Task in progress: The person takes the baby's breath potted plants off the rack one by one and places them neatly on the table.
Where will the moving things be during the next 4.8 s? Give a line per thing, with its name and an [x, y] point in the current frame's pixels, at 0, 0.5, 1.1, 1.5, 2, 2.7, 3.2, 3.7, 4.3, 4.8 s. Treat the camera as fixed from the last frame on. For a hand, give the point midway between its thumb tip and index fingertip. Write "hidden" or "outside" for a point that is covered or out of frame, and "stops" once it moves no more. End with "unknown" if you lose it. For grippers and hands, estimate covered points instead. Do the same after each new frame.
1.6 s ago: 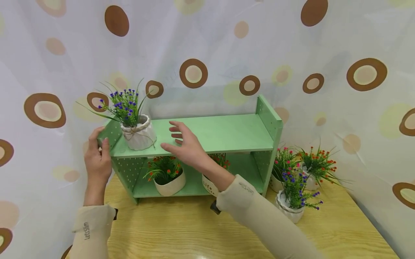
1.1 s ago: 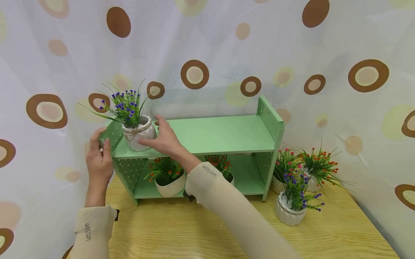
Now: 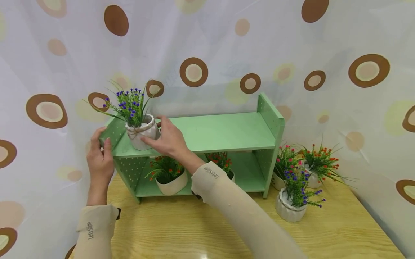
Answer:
purple flowers in white pot with twine bow: [139, 126] [139, 126] [144, 126] [153, 127] [163, 129] [186, 133] [211, 149] [243, 162] [299, 173] [351, 180]
right hand: [156, 127] [154, 128] [159, 126] [165, 131] [175, 134] [196, 136] [219, 151] [251, 165] [300, 174] [347, 183]

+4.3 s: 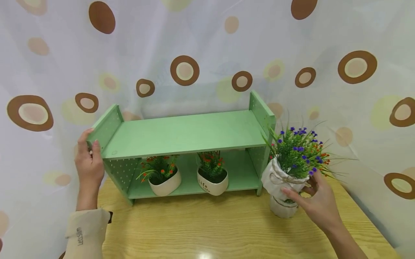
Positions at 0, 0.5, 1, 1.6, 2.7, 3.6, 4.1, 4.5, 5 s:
purple flowers in white pot with twine bow: [290, 170] [341, 175] [352, 180] [341, 189] [326, 194] stops
right hand: [292, 171] [338, 179] [349, 184] [341, 190] [328, 194] [328, 193] [332, 192] [346, 175] [280, 166]

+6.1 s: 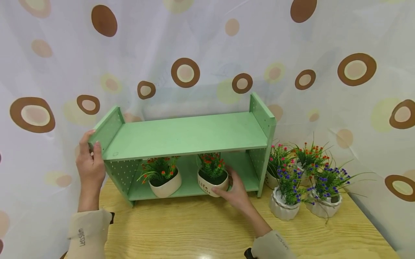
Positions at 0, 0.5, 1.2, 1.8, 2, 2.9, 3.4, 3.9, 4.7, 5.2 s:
orange flowers in oval pot with Life lettering: [213, 178] [212, 178] [219, 180] [233, 187] [237, 190] [246, 201] [244, 205] stops
right hand: [224, 174] [222, 176] [229, 178] [243, 185] [248, 189] [256, 200] [254, 204] [253, 207] stops

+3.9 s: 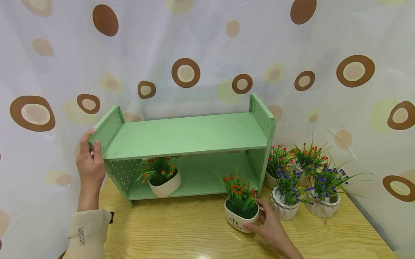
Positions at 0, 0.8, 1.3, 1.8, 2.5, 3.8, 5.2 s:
right hand: [252, 207] [252, 208] [252, 208] [251, 208] [251, 207] [286, 133] [270, 120]

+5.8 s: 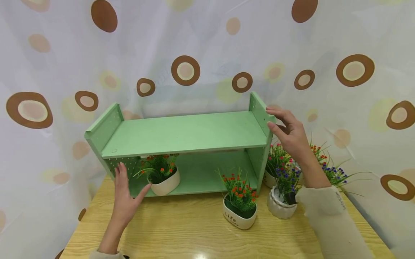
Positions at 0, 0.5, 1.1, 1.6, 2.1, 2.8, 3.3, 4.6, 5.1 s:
orange flowers in plain white oval pot: [163, 177] [163, 177] [163, 177] [166, 180] [177, 195] [192, 204] [196, 208] stops
left hand: [143, 172] [164, 177] [166, 176] [169, 181] [179, 195] [192, 202] [193, 206] [197, 209] [197, 211]

